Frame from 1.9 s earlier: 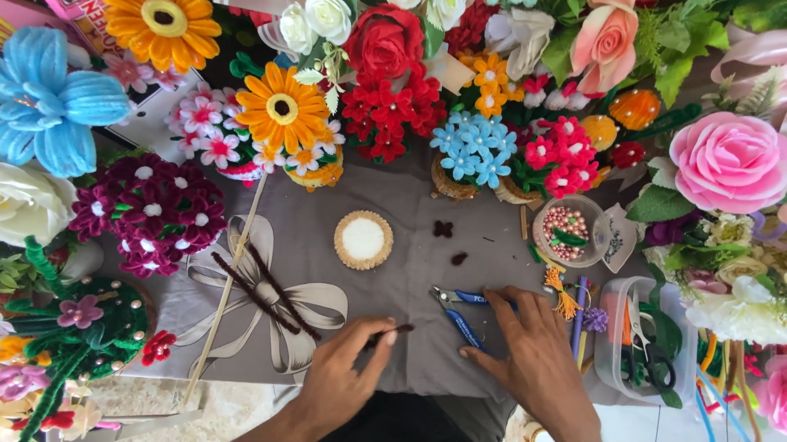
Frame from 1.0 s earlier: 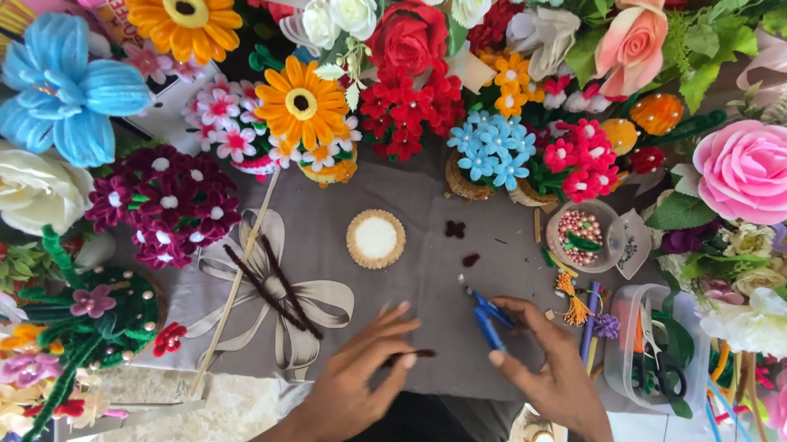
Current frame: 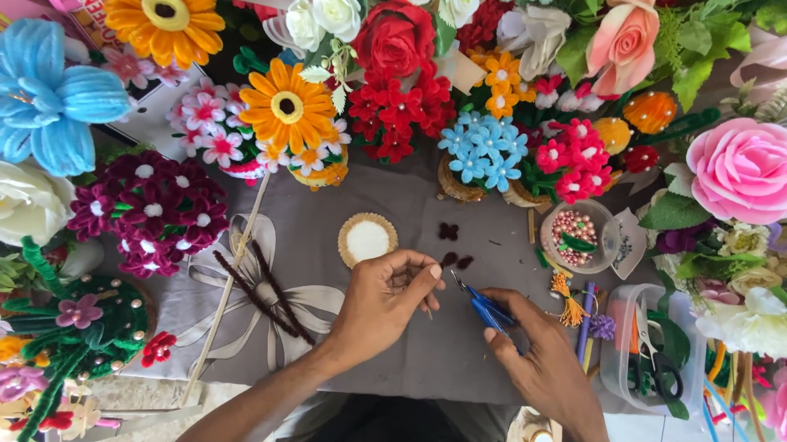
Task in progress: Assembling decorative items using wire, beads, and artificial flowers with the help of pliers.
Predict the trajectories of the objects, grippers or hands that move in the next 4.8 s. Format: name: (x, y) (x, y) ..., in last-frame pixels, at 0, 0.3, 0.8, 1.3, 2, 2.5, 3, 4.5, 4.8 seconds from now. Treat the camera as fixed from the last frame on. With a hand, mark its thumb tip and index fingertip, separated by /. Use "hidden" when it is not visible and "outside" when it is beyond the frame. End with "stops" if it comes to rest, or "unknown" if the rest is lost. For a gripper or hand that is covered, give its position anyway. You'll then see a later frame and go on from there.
blue-handled cutting pliers: (483, 306) (486, 304) (489, 307) (492, 309) (493, 311) (494, 312) (489, 322) (463, 319) (463, 313)
short brown pipe cleaner piece: (429, 271) (436, 273) (439, 279) (440, 280) (442, 280) (442, 282) (436, 293) (429, 297) (456, 305)
small brown pipe cleaner petal: (449, 259) (457, 263) (462, 269) (464, 267) (466, 270) (468, 272) (454, 279) stops
left hand: (440, 271)/(442, 278) (447, 273)/(449, 279) (452, 275)/(455, 284) (454, 279)/(454, 284) (454, 280)/(455, 287) (457, 281)/(457, 292) (450, 295)/(451, 303) (449, 298)/(451, 300) (471, 307)/(474, 295)
right hand: (488, 325)/(478, 297) (491, 322)/(481, 293) (487, 317)/(483, 299) (491, 315)/(488, 306) (490, 318)/(487, 309) (491, 321)/(493, 312) (479, 327)/(498, 334) (453, 335)/(475, 297) (457, 331)/(478, 286)

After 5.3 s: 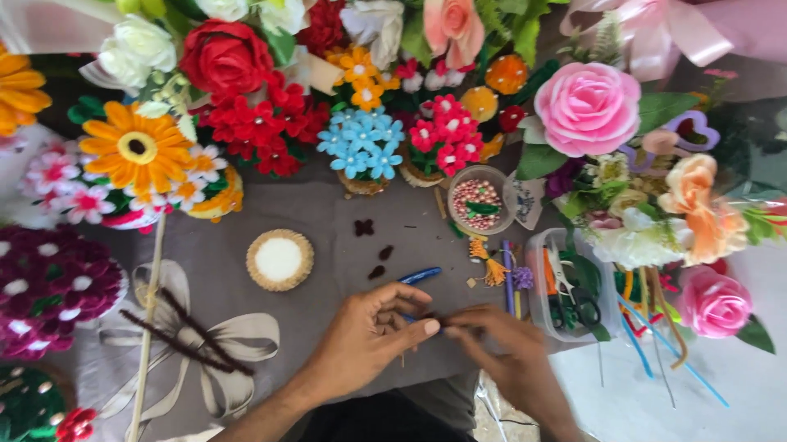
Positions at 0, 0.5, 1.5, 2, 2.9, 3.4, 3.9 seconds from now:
small brown pipe cleaner petal: (385, 253) (385, 253) (372, 240) (353, 236) (348, 240) (347, 245) (348, 238)
left hand: (431, 323)/(431, 304) (360, 290)/(357, 275) (355, 243)/(365, 248) (339, 238)/(352, 240) (331, 247)/(343, 246) (331, 252)/(343, 250) (331, 245)/(341, 240)
right hand: (458, 332)/(449, 319) (562, 277)/(571, 265) (376, 249)/(369, 238) (353, 253)/(347, 228) (352, 246)/(343, 236) (350, 249)/(339, 242) (357, 241)/(349, 234)

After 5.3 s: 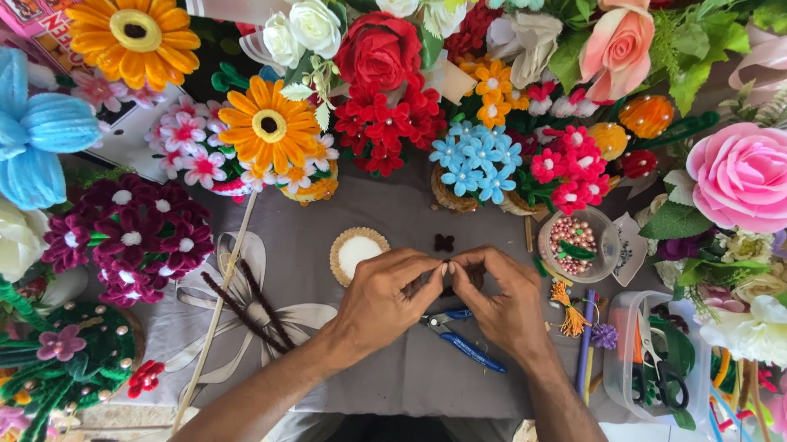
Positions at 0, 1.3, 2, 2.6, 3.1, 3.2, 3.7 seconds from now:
small brown pipe cleaner petal: (446, 264) (428, 266) hidden hidden hidden hidden hidden
small brown pipe cleaner petal: (448, 291) hidden (450, 261) (446, 267) stops
left hand: (441, 266)/(445, 268) (423, 252)/(428, 240) (439, 267)/(448, 263) (443, 280)/(445, 274) (445, 276)/(451, 272) (445, 275)/(451, 272) (444, 275)/(452, 278)
right hand: (453, 259)/(451, 265) (470, 264)/(465, 252) (461, 266)/(456, 256) (458, 269)/(455, 264) (459, 272)/(456, 270) stops

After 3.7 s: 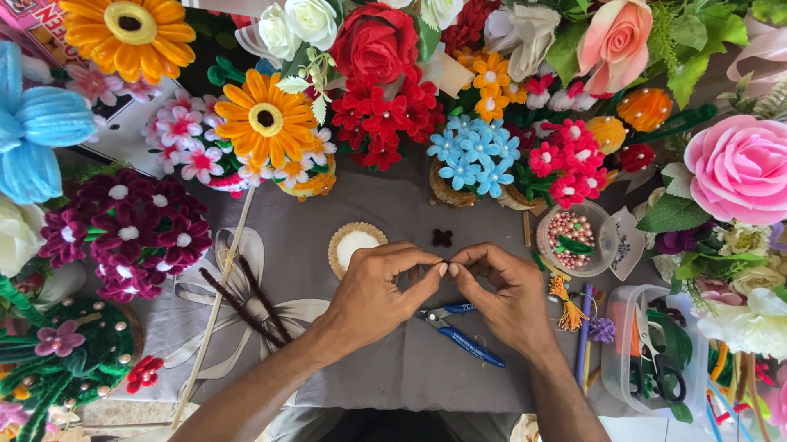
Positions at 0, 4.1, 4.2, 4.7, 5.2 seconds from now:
long brown pipe cleaner: (266, 303) (234, 321) (233, 325) (220, 330) (229, 340)
right hand: (456, 266)/(451, 266) (276, 358)/(283, 334) (279, 354)/(288, 331) (280, 348)/(301, 345) (298, 368)/(310, 372)

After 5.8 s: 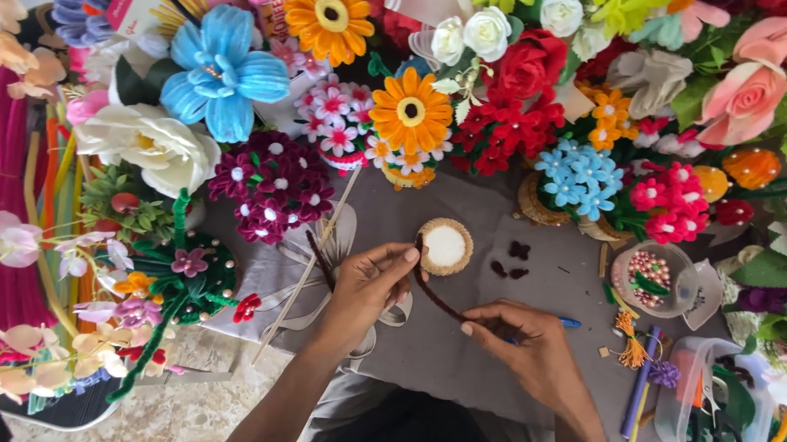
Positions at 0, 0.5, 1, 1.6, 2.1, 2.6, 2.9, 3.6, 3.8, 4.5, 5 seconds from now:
long brown pipe cleaner: (437, 298) (445, 291) (435, 286) (432, 290) (429, 295) (422, 291) (425, 297) (439, 302) (454, 285) (451, 275) (445, 276)
left hand: (416, 256)/(424, 257) (402, 247)/(418, 246) (389, 238)/(401, 244) (383, 241)/(393, 244) (370, 239)/(377, 241) (358, 239)/(365, 240) (362, 240)/(375, 243) (384, 242)/(397, 247) (395, 249)/(406, 253) (403, 235)/(408, 237) (412, 222)/(421, 222)
right hand: (468, 326)/(458, 317) (487, 319)/(479, 309) (478, 328)/(474, 322) (477, 344)/(474, 338) (485, 352)/(482, 349) (484, 355)/(480, 351) (486, 359)/(483, 359) (513, 329)/(507, 332) (528, 291)/(522, 299) (506, 239)/(504, 240) (478, 229)/(472, 220)

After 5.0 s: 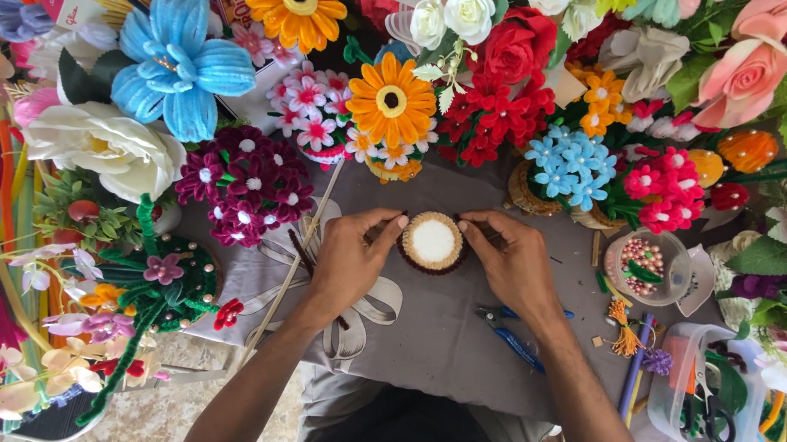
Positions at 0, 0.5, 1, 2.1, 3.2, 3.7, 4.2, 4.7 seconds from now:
long brown pipe cleaner: (433, 273) (433, 273) (433, 272) (416, 283) (414, 287) (430, 279) (461, 301) (435, 275)
left hand: (397, 218)/(407, 217) (408, 216)/(418, 214) (412, 216)/(420, 211) (367, 216)/(381, 216) (356, 208)/(360, 204) (356, 229)/(365, 226) (382, 263)/(395, 265) (394, 224)/(400, 225)
right hand: (466, 222)/(460, 213) (462, 217)/(453, 207) (458, 218)/(447, 211) (465, 347)/(457, 352) (464, 364)/(470, 389) (511, 326)/(505, 328) (545, 272)/(548, 283) (478, 224)/(475, 222)

